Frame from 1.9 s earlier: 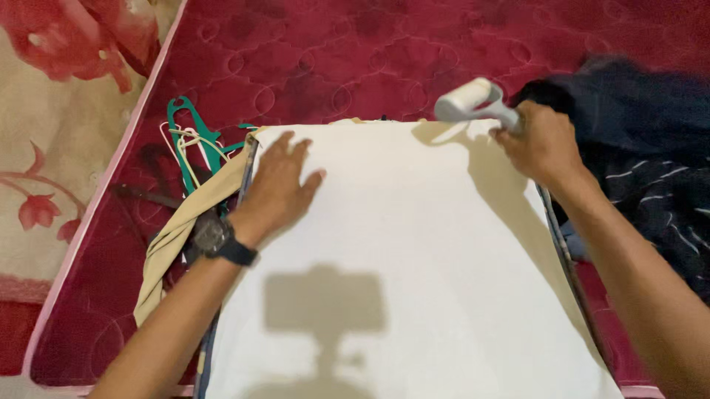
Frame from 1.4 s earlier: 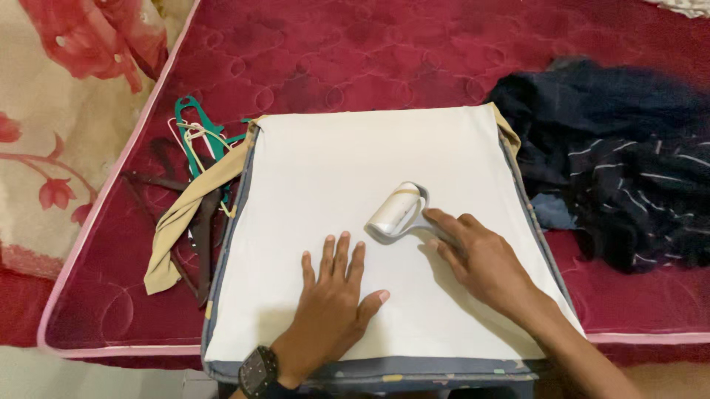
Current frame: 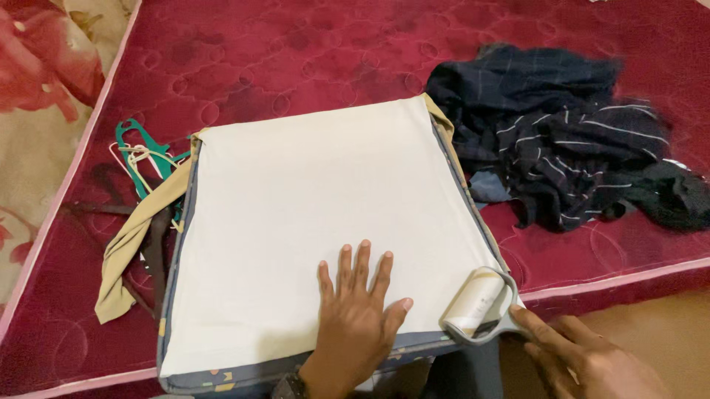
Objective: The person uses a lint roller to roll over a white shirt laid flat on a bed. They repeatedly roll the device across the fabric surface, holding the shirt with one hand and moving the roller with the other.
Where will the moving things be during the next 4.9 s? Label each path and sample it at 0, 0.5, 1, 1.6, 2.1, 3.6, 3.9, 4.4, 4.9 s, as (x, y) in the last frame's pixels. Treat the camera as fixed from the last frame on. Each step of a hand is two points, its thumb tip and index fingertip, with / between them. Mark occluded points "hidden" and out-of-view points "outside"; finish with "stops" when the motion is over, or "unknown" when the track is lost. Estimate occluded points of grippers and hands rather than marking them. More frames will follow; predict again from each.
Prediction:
lint roller with gray handle: (483, 307) (467, 241) (441, 194) (483, 241) (514, 281) (469, 257) (499, 292) (492, 283) (441, 255)
left hand: (407, 303)/(384, 255) (414, 308)/(388, 257) (412, 310)/(387, 260) stops
right hand: (534, 355)/(517, 310) (498, 277)/(498, 238) (461, 220)/(462, 194) (519, 281)/(513, 242) (555, 329)/(553, 286) (504, 294)/(503, 262) (542, 336)/(541, 294) (542, 327)/(534, 284) (473, 296)/(469, 258)

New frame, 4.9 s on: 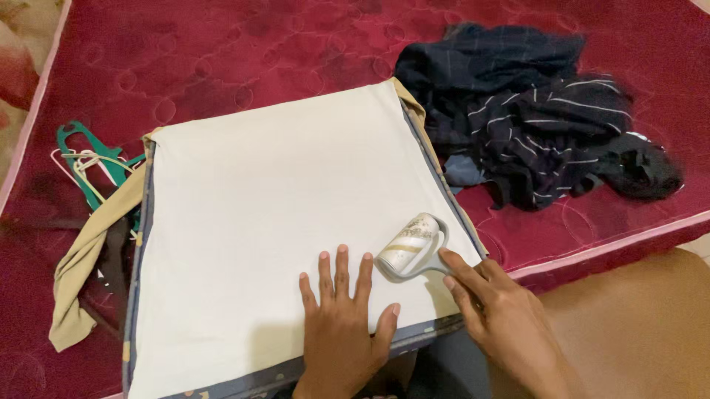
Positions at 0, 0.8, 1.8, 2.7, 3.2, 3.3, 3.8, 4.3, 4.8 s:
lint roller with gray handle: (416, 247) (473, 296) (394, 254) (437, 277) (379, 270) (378, 272) (449, 290) (435, 288) (378, 302)
left hand: (394, 308)/(364, 256) (394, 310)/(363, 259) (382, 327)/(341, 270) (377, 327)/(338, 271) (350, 318)/(321, 267) (333, 315)/(312, 267) (331, 333)/(299, 283) (320, 330)/(301, 284) (313, 336)/(295, 292)
right hand: (449, 286)/(443, 247) (532, 343)/(512, 302) (428, 276)/(418, 243) (488, 304)/(473, 267) (422, 294)/(410, 259) (422, 298)/(409, 262) (502, 314)/(488, 274) (494, 310)/(475, 279) (428, 313)/(406, 286)

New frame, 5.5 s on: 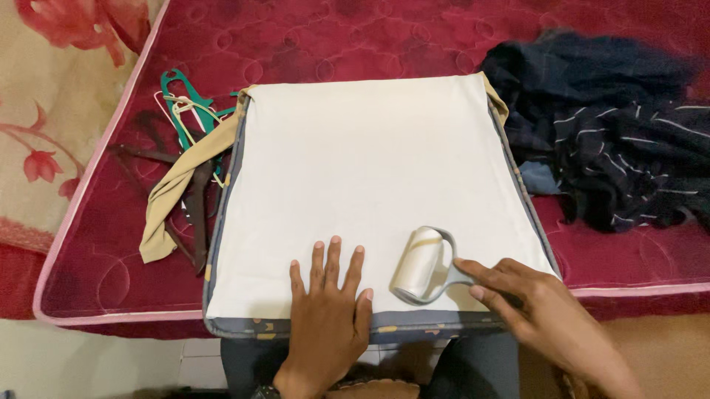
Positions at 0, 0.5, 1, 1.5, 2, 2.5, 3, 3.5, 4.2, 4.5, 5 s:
lint roller with gray handle: (427, 266) (491, 297) (431, 262) (399, 263) (407, 272) (392, 256) (424, 305) (340, 254) (390, 302) (365, 283) (324, 256)
left hand: (366, 292)/(357, 249) (368, 293)/(358, 251) (366, 295)/(348, 251) (369, 304)/(344, 255) (365, 304)/(340, 254) (360, 302)/(333, 253) (336, 303)/(326, 261) (306, 320)/(290, 282) (308, 320)/(290, 284) (306, 322)/(278, 285) (293, 316)/(262, 287)
right hand: (469, 292)/(455, 260) (550, 327)/(533, 295) (482, 289)/(466, 259) (441, 302)/(430, 263) (436, 316)/(437, 272) (417, 311)/(416, 262) (467, 361)/(459, 312) (372, 297)/(368, 250) (437, 351)/(428, 307) (403, 332)/(396, 285) (352, 299)/(351, 257)

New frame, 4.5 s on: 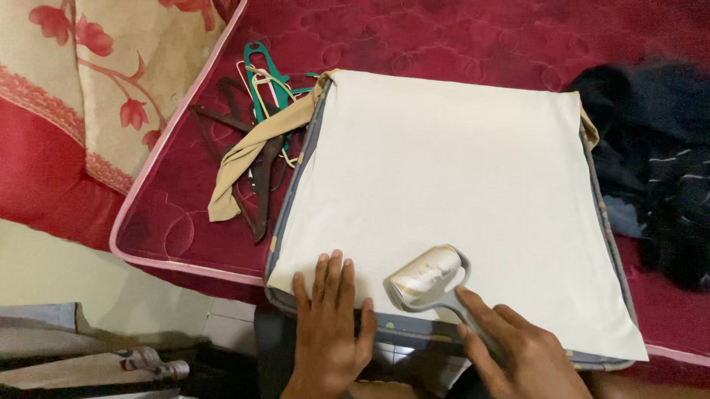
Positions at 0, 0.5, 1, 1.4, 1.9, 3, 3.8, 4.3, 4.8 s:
lint roller with gray handle: (430, 278) (397, 244) (417, 297) (388, 267) (380, 260) (359, 258) (372, 273) (326, 256) (354, 273)
left hand: (368, 304)/(347, 263) (357, 296)/(331, 263) (335, 285)/(323, 267) (326, 289)/(315, 272) (314, 290)/(311, 270) (288, 268)/(279, 264) (281, 266)/(276, 263) (277, 269)/(274, 267) (275, 267)/(272, 267)
right hand: (465, 335)/(462, 287) (421, 292)/(423, 250) (457, 349)/(453, 310) (421, 311)/(419, 265) (419, 305)/(414, 263) (401, 294)/(389, 259) (422, 305)/(404, 274) (367, 285)/(350, 248) (403, 306)/(382, 274)

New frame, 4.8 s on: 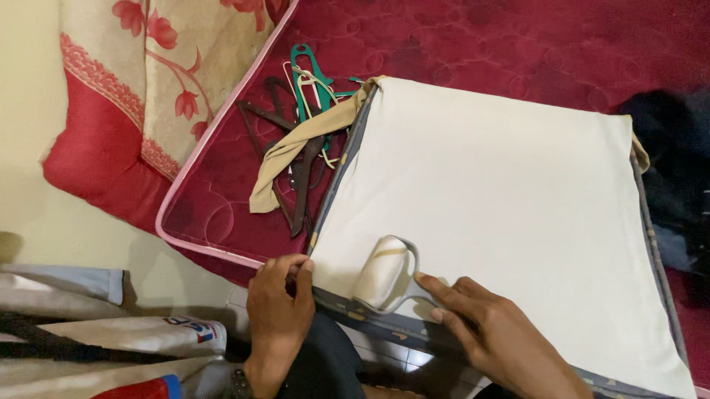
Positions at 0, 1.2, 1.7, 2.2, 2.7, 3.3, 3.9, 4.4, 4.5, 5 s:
lint roller with gray handle: (387, 275) (413, 295) (361, 263) (336, 246) (373, 273) (415, 301) (354, 265) (342, 258) (344, 259) (376, 278)
left hand: (310, 261)/(306, 261) (303, 264)/(299, 261) (303, 273)/(302, 260) (298, 278)/(301, 251) (328, 271)/(325, 247) (331, 270)/(322, 251) (313, 281)/(320, 254) (301, 284)/(311, 255) (301, 284)/(313, 255) (304, 276)/(310, 255)
right hand: (435, 312)/(415, 278) (467, 335)/(447, 298) (407, 292)/(384, 255) (375, 280)/(361, 243) (422, 311)/(405, 278) (471, 339)/(451, 301) (401, 298)/(380, 260) (385, 289)/(368, 252) (387, 290)/(368, 251) (424, 313)/(411, 283)

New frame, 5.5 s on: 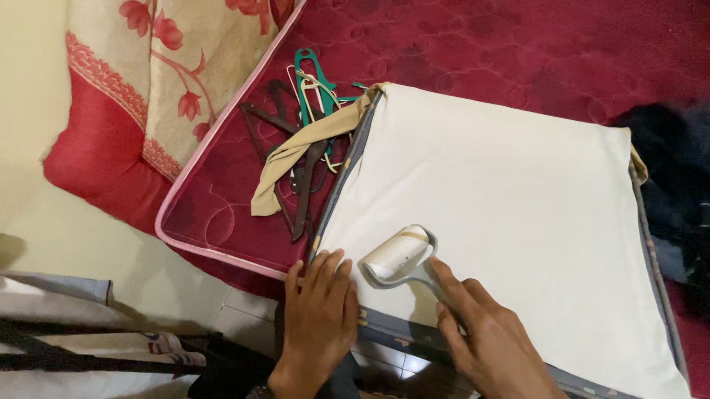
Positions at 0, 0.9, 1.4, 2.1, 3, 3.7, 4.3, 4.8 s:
lint roller with gray handle: (401, 257) (367, 210) (377, 221) (400, 253) (376, 214) (418, 260) (411, 253) (401, 235)
left hand: (352, 285)/(347, 262) (362, 293)/(345, 265) (362, 293)/(344, 265) (367, 295)/(339, 267) (372, 290)/(343, 264) (363, 250)/(343, 247) (363, 250)/(341, 238) (352, 251)/(347, 239)
right hand: (440, 311)/(434, 255) (391, 250)/(385, 213) (408, 266)/(399, 225) (428, 304)/(425, 256) (407, 256)/(400, 220) (455, 315)/(445, 268) (445, 305)/(438, 256) (433, 286)/(426, 243)

